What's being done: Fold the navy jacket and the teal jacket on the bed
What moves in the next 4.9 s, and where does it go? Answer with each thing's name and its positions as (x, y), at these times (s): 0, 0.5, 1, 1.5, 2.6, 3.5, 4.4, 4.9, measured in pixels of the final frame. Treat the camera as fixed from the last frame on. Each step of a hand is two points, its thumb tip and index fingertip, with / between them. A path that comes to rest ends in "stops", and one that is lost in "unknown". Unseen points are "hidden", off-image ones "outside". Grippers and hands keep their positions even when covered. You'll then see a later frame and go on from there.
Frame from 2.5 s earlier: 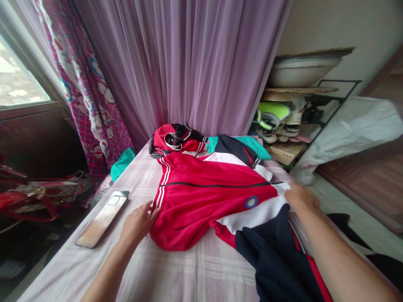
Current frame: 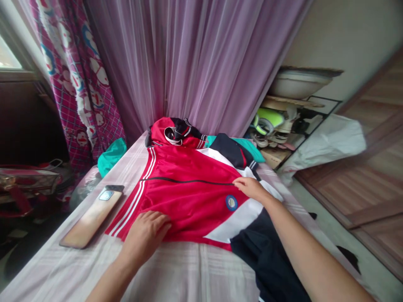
red, white and navy zip jacket: (207, 193) (208, 195) (212, 201) (212, 197) (202, 197) (211, 195) stops
left hand: (169, 224)/(170, 223) (172, 235)/(175, 227) (174, 246)/(173, 248) (172, 182)/(172, 184) (167, 156)/(163, 147) (172, 189)/(169, 179) stops
right hand: (235, 184)/(230, 186) (259, 210)/(265, 218) (278, 226)/(279, 228) (244, 170)/(242, 171) (208, 153)/(209, 148) (256, 179)/(252, 180) (264, 169)/(259, 166) unknown

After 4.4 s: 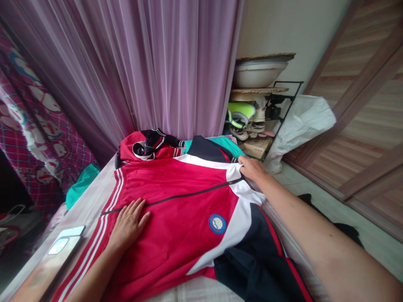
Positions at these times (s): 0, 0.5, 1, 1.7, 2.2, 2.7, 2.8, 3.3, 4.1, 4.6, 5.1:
red, white and navy zip jacket: (192, 210) (191, 209) (191, 209) (191, 209) (190, 208) (191, 208) (191, 207) (191, 208) (191, 213) (192, 215) (191, 218)
left hand: (147, 213)/(146, 201) (148, 213)/(146, 201) (149, 213)/(145, 201) (149, 212)/(146, 200) (149, 212)/(146, 201) (149, 213)/(147, 201) (150, 213)/(147, 201) (150, 213)/(147, 200) (142, 241)/(145, 226) (142, 248)/(144, 231) (143, 248)/(144, 231)

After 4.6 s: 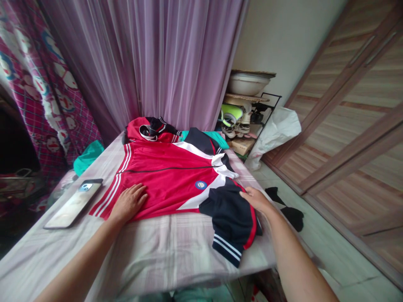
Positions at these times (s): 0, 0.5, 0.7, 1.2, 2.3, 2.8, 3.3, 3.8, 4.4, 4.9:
left hand: (147, 195)/(147, 188) (147, 195)/(147, 188) (147, 195)/(147, 188) (146, 194)/(146, 187) (108, 208)/(122, 202) (118, 218)/(119, 220) (145, 194)/(144, 185) (120, 181)/(119, 182) (130, 178)/(121, 183) (135, 174)/(125, 180)
right hand: (237, 194)/(240, 197) (232, 205)/(235, 209) (233, 210)/(231, 208) unknown

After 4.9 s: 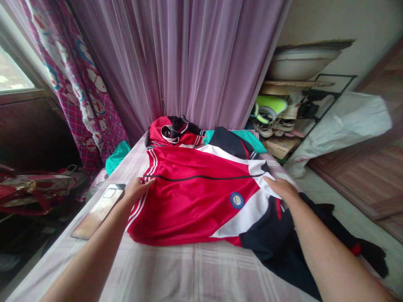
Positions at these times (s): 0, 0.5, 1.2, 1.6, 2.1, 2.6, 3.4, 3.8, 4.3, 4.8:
red, white and navy zip jacket: (212, 190) (212, 191) (207, 194) (204, 193) (206, 192) (205, 192) (207, 190) (209, 190) (209, 192) (210, 196)
left hand: (155, 180)/(146, 185) (156, 176)/(157, 182) (150, 171)/(142, 167) (148, 171)/(152, 167) (157, 151)/(151, 150) (155, 152)/(147, 147) (168, 188)/(164, 176) (168, 186)/(166, 176) (165, 184)/(165, 178) (165, 239)/(166, 236)
right hand: (262, 175)/(270, 183) (264, 177)/(270, 178) (225, 154)/(224, 151) (205, 143)/(206, 144) (203, 146)/(204, 147) (201, 148)/(203, 143) (191, 190)/(192, 178) (240, 188)/(243, 179) (227, 211)/(224, 197) (213, 240)/(213, 243)

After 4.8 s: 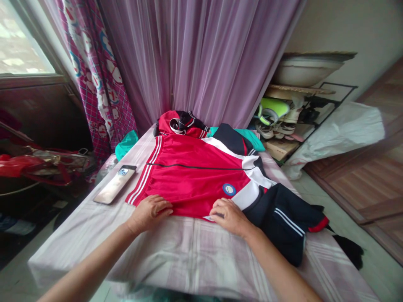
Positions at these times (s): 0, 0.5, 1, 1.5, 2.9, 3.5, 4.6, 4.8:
left hand: (171, 210)/(171, 209) (165, 218)/(164, 220) (151, 213)/(147, 215) (154, 183)/(157, 181) (161, 181)/(158, 171) stops
right hand: (210, 215)/(210, 218) (213, 218)/(213, 225) (209, 215)/(209, 219) (203, 197)/(204, 185) (259, 175)/(262, 177) (262, 176)/(262, 176) (239, 170)/(242, 167) (236, 162)/(237, 156)

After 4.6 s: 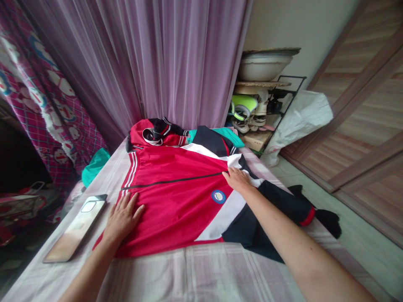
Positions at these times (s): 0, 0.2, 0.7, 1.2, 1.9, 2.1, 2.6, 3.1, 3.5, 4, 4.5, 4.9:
left hand: (140, 206)/(136, 193) (139, 206)/(136, 193) (140, 208)/(136, 195) (139, 214)/(136, 200) (144, 206)/(139, 194) (144, 207)/(139, 194) (119, 209)/(121, 204) (120, 218)/(114, 218) (120, 226)/(110, 230) (112, 228)/(104, 227) (156, 232)/(156, 215) (155, 231)/(155, 214)
right hand: (224, 172)/(227, 168) (220, 164)/(221, 158) (230, 159)/(231, 161) (227, 146)/(228, 145) (211, 174)/(211, 166) (210, 192)/(209, 182) (219, 192)/(222, 180) (205, 233)/(202, 230) (202, 237)/(197, 237) (211, 248)/(205, 253) (209, 201)/(209, 188) (234, 201)/(239, 190)

